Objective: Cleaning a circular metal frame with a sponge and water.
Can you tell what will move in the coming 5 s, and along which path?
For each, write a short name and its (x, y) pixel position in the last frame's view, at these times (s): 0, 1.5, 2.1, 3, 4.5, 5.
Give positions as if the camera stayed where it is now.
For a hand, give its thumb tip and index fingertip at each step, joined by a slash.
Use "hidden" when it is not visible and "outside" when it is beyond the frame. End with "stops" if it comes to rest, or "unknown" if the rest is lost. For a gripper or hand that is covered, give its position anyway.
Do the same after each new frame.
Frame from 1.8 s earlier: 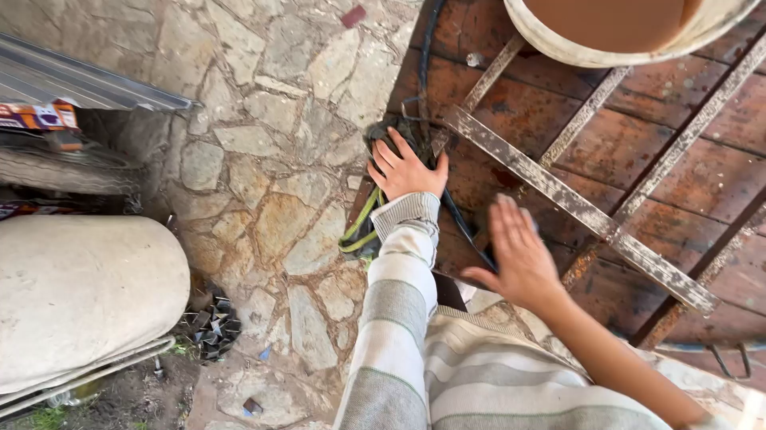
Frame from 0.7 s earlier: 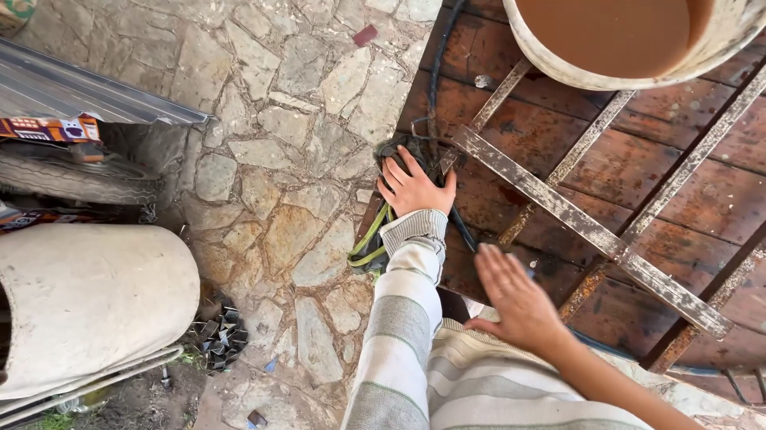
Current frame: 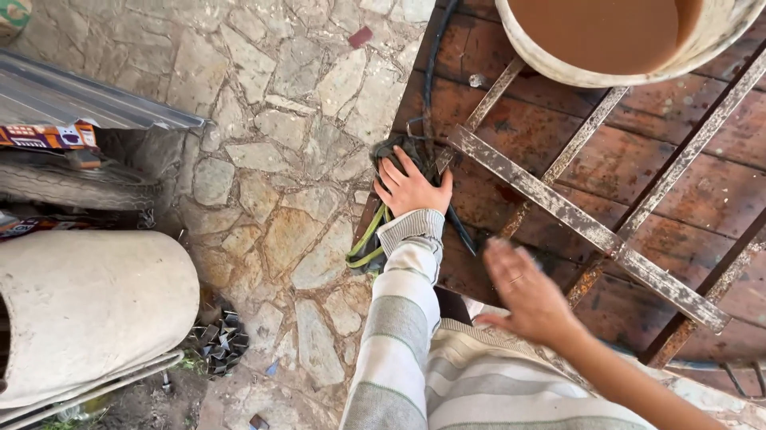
right hand: (471, 326)/(485, 254) (462, 329)/(470, 248) (467, 321)/(471, 249) (470, 300)/(479, 229) (490, 317)/(490, 246) (458, 300)/(473, 228)

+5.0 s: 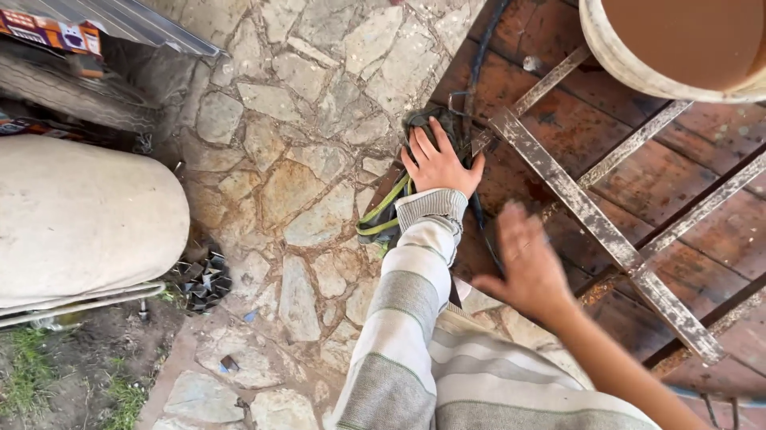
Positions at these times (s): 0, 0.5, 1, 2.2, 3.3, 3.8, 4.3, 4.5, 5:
dark green and blue sponge: hidden (512, 253) (509, 245) (534, 270) (531, 256) (527, 236) (520, 234) (521, 251) hidden
right hand: (468, 286)/(500, 216) (478, 305)/(508, 241) (465, 281)/(509, 215) (465, 303)/(499, 238) (472, 291)/(507, 225) (486, 265)/(538, 210) (458, 258)/(512, 201) (465, 284)/(519, 228) (471, 253)/(532, 201)

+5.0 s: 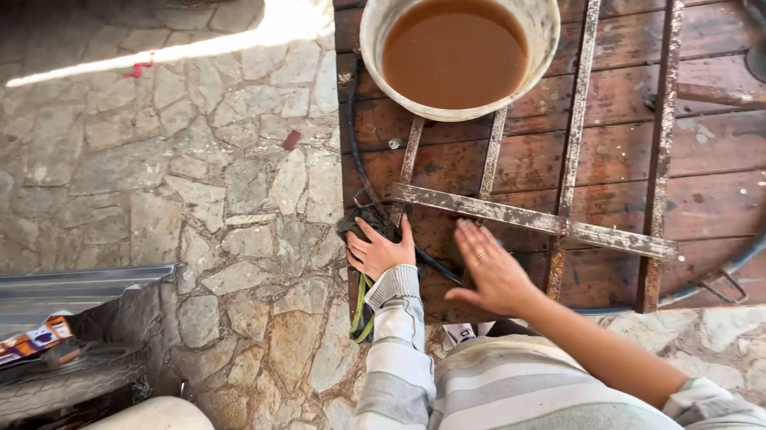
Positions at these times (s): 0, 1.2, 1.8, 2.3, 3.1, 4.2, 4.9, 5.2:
dark green and blue sponge: hidden (466, 270) (474, 273) (467, 278) (496, 286) (499, 281) (481, 284) (466, 279)
left hand: (407, 220)/(357, 220) (370, 250)/(348, 234) (365, 256)/(343, 244) (366, 258)/(345, 248) stops
right hand: (444, 300)/(456, 233) (447, 323)/(444, 254) (456, 320)/(454, 251) (454, 322)/(446, 259) (471, 350)/(452, 285) (490, 353)/(466, 281) (478, 352)/(452, 278) (465, 333)/(447, 262)

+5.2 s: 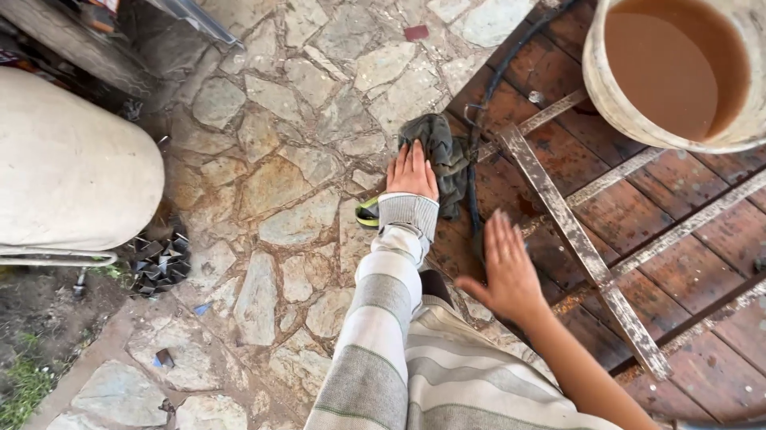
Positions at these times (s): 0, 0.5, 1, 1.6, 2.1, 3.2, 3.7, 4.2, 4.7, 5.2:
dark green and blue sponge: (491, 248) (488, 269) (504, 249) (495, 278) (522, 256) (508, 259) (521, 248) (526, 268) (517, 260) (515, 246)
right hand: (450, 285)/(487, 224) (457, 310)/(488, 247) (469, 277)/(508, 220) (459, 319)/(482, 253) (484, 287)/(520, 229) (477, 291)/(508, 228) (460, 272)/(502, 217) (464, 307)/(495, 244) (485, 295)/(520, 235) (464, 280)/(504, 220)

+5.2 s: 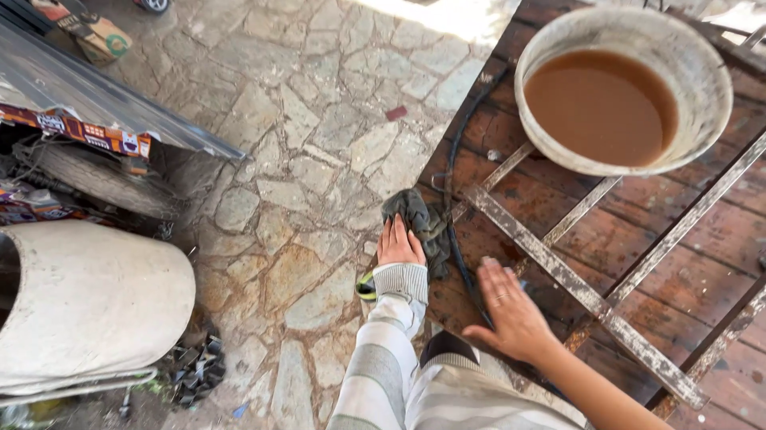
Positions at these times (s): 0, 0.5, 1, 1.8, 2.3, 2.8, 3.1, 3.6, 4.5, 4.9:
dark green and blue sponge: (498, 290) (500, 308) (501, 296) (502, 285) (500, 295) (499, 300) (494, 298) (541, 279) (592, 152) (612, 114)
right hand: (461, 332)/(479, 268) (465, 361)/(476, 292) (475, 333)/(494, 266) (469, 321)/(493, 259) (449, 333)/(468, 268) (502, 336)/(526, 283) (493, 331)/(516, 286) (556, 254)/(551, 238) (636, 162)/(628, 132) (610, 131)/(603, 98)

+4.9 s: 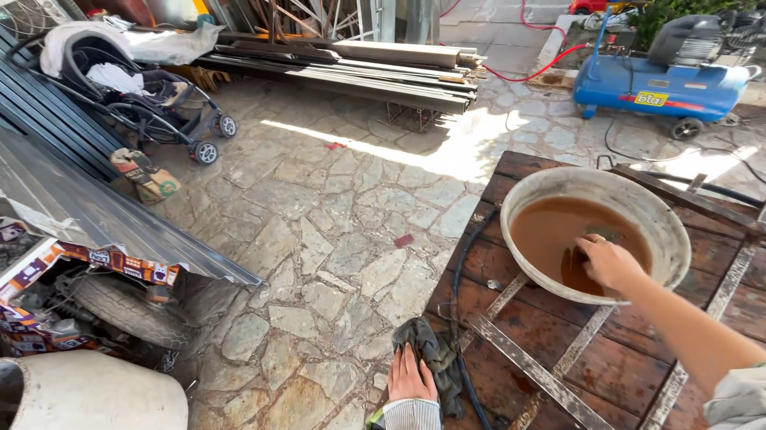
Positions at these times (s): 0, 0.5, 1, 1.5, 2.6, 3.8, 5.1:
dark green and blue sponge: (586, 251) (590, 254) (593, 260) (585, 205) (505, 417) (508, 420) outside
left hand: (423, 358)/(407, 343) (422, 362)/(406, 345) (424, 361)/(407, 344) (419, 363)/(405, 346) (418, 364)/(405, 346) (443, 369)/(408, 347) (438, 369)/(407, 348)
right hand: (589, 265)/(576, 237) (579, 261)/(591, 239) (603, 262)/(591, 253) (625, 224)/(600, 188) outside/(500, 404) outside/(505, 415) outside

